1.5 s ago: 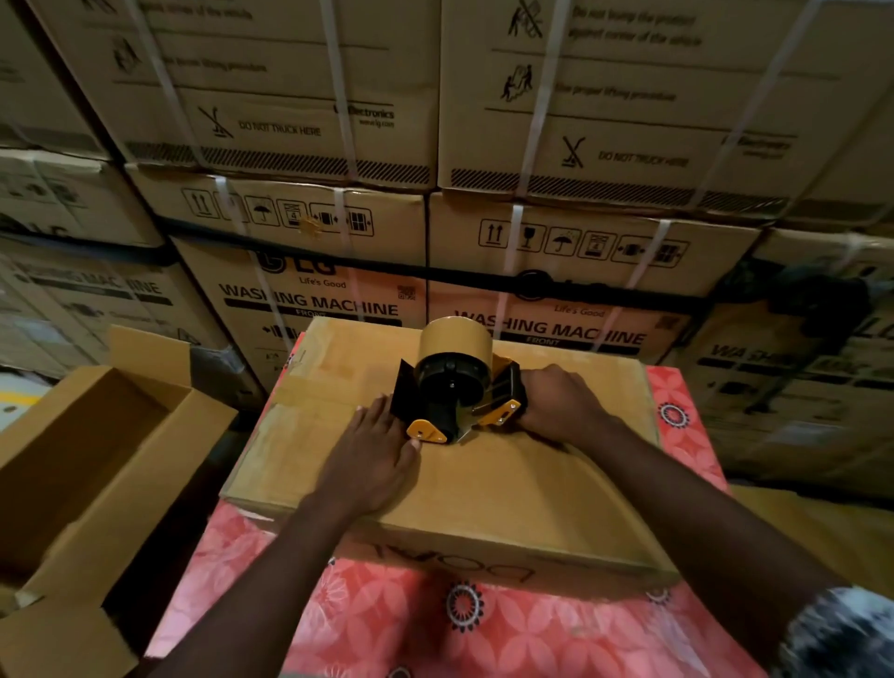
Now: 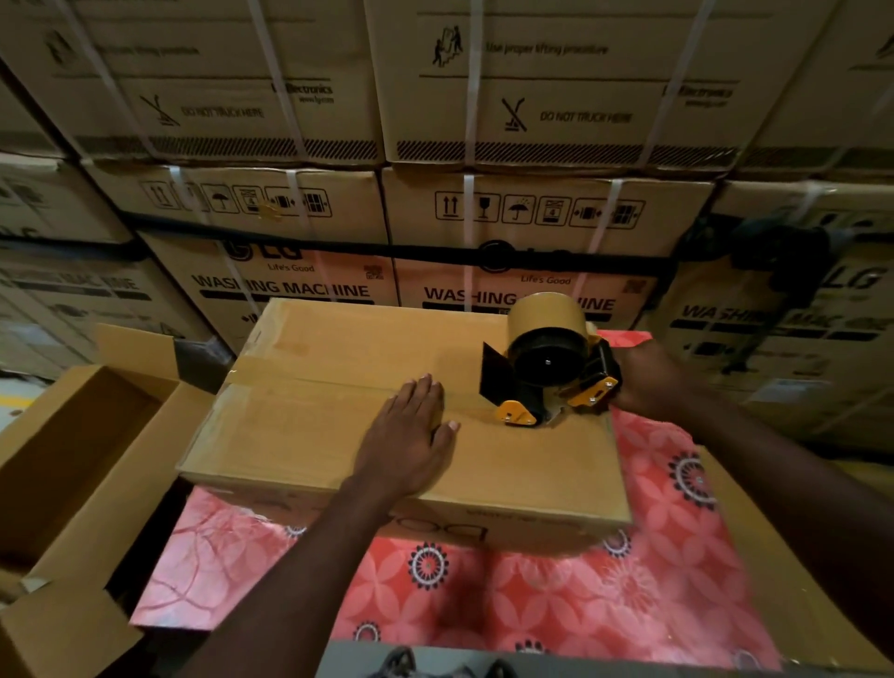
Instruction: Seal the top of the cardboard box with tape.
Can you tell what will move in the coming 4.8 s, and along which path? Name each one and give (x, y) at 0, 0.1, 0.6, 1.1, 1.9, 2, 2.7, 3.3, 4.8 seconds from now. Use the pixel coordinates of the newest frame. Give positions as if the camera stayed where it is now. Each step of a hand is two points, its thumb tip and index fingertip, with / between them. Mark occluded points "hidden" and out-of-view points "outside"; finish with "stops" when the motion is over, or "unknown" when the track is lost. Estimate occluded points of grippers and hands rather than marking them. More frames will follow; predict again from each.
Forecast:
black and yellow tape dispenser: (550, 365) (587, 367) (607, 375) (660, 375) (693, 384) (708, 387) (678, 393) (661, 488) (656, 484)
left hand: (453, 423)/(436, 380) (453, 424)/(436, 381) (581, 449)/(542, 403) (584, 450)/(550, 395) (642, 465)/(590, 396) (637, 464)/(589, 395) (636, 463)/(590, 395) (635, 462)/(591, 396) (572, 437)/(558, 395)
right hand: (588, 387)/(605, 382) (625, 387)/(638, 390) (637, 408)/(643, 393) (682, 411)/(705, 409) (703, 428)/(724, 418) (724, 430)/(745, 409) (694, 433)/(706, 420) (679, 521)/(690, 505) (612, 419)/(621, 384)

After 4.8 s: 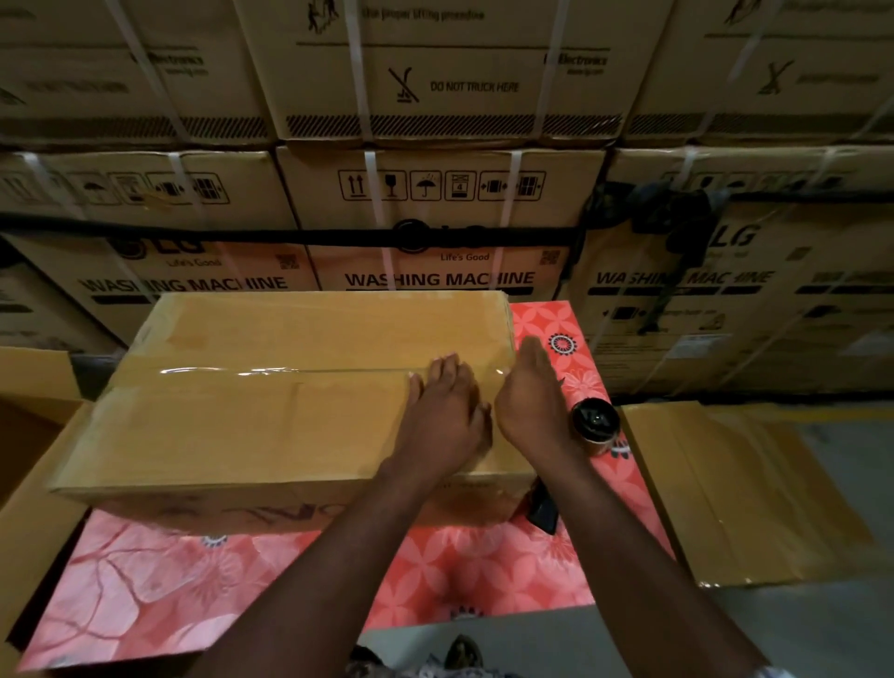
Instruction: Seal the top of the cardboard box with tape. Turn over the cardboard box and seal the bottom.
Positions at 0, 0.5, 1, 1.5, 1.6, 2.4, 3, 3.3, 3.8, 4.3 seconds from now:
closed brown cardboard box: (304, 401) (304, 401) (304, 401) (304, 401) (304, 401) (313, 401) (244, 366) (315, 387) (405, 411) (413, 416)
left hand: (480, 402)/(467, 363) (353, 397)/(356, 355) (253, 396)/(263, 354) (130, 375)/(135, 349) (113, 369)/(122, 351) (162, 313)/(167, 295) (91, 401)/(89, 391) (177, 484)/(166, 456) (296, 527)/(271, 489) (290, 521)/(294, 472)
right hand: (518, 381)/(526, 347) (356, 389)/(369, 350) (255, 394)/(270, 352) (146, 403)/(200, 358) (176, 384)/(234, 344) (74, 447)/(124, 370) (157, 511)/(140, 446) (310, 544)/(281, 488) (494, 528)/(466, 484) (589, 505)/(591, 508)

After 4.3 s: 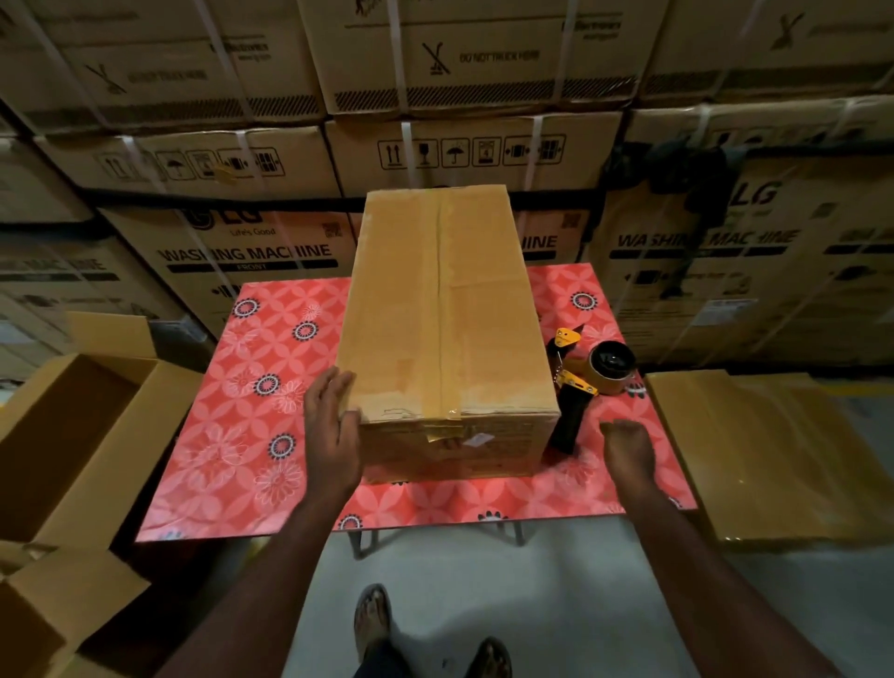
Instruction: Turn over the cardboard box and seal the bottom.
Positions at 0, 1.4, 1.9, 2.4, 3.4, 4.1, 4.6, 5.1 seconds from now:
black and yellow tape dispenser: (587, 377) (390, 335) (364, 346) (346, 371) (369, 378) (367, 385) (449, 381) (444, 382)
left hand: (350, 408)/(351, 374) (339, 396)/(369, 398) (294, 404)/(322, 403) (296, 414)/(310, 414) (326, 425)/(328, 422) (321, 412)/(323, 398) (328, 402)/(323, 399) (385, 451)/(371, 409)
right hand: (602, 423)/(605, 429) (420, 380)/(421, 371) (406, 396)/(410, 383) (395, 396)/(411, 390) (418, 393)/(435, 385) (422, 399)/(437, 388) (489, 406)/(499, 397) (497, 404)/(507, 399)

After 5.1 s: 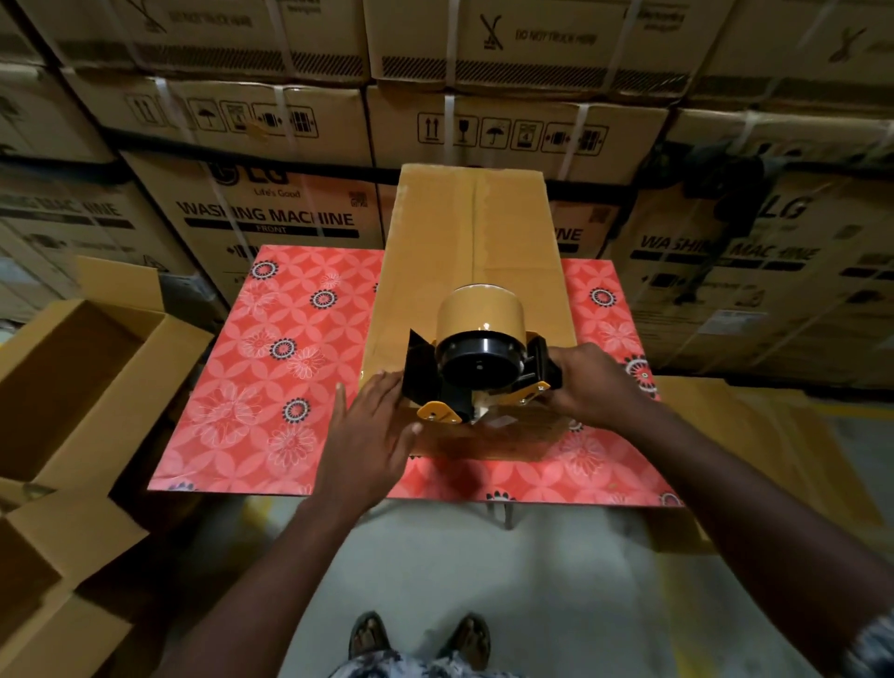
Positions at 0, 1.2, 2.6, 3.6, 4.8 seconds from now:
black and yellow tape dispenser: (479, 361) (557, 368) (648, 371) (627, 407) (626, 420)
left hand: (416, 423)/(402, 381) (477, 419)/(475, 388) (530, 425)/(542, 392) (540, 424)/(543, 395) (551, 426)/(539, 397)
right hand: (528, 387)/(542, 384) (587, 400)/(603, 392) (673, 411)/(687, 400) (668, 432)/(679, 421) (585, 405)/(582, 381)

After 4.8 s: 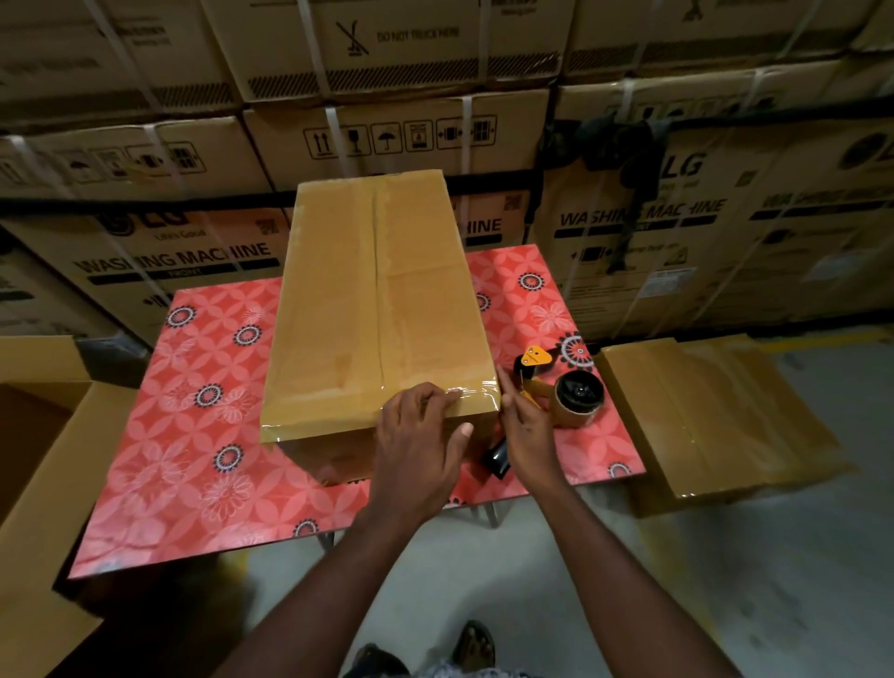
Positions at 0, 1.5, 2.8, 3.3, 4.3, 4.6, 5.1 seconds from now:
left hand: (462, 425)/(451, 397) (460, 400)/(446, 392) (400, 415)/(398, 391) (356, 427)/(368, 405) (317, 435)/(320, 405) (314, 433)/(320, 405) (279, 437)/(290, 402)
right hand: (502, 396)/(498, 371) (482, 396)/(473, 372) (420, 409)/(421, 384) (399, 415)/(392, 387) (364, 428)/(353, 389) (357, 428)/(344, 394) (328, 430)/(323, 395)

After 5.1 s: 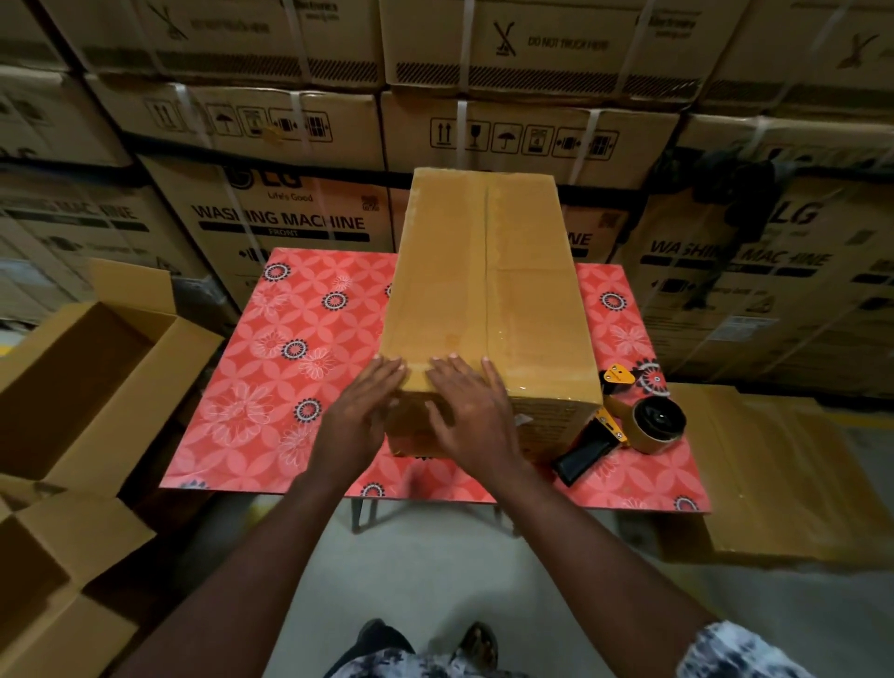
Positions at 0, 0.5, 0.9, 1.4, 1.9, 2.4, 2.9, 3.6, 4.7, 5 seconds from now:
closed brown cardboard box: (489, 308) (489, 308) (489, 308) (489, 308) (487, 309) (441, 326) (430, 319) (424, 294) (441, 291) (444, 289)
left hand: (391, 399)/(404, 368) (384, 395)/(354, 358) (435, 427)/(391, 381) (367, 441)/(366, 411) (398, 335)/(396, 332) (408, 405)/(389, 394) (445, 390)/(383, 353) (447, 328)/(448, 316) (330, 320)/(329, 314) (326, 284)/(306, 269)
right hand: (431, 402)/(432, 369) (404, 393)/(414, 365) (377, 386)/(408, 356) (383, 398)/(412, 358) (545, 382)/(584, 366) (574, 329)/(580, 329) (467, 401)/(528, 369) (550, 371)/(574, 306) (502, 291)/(535, 275) (303, 357)/(338, 310)

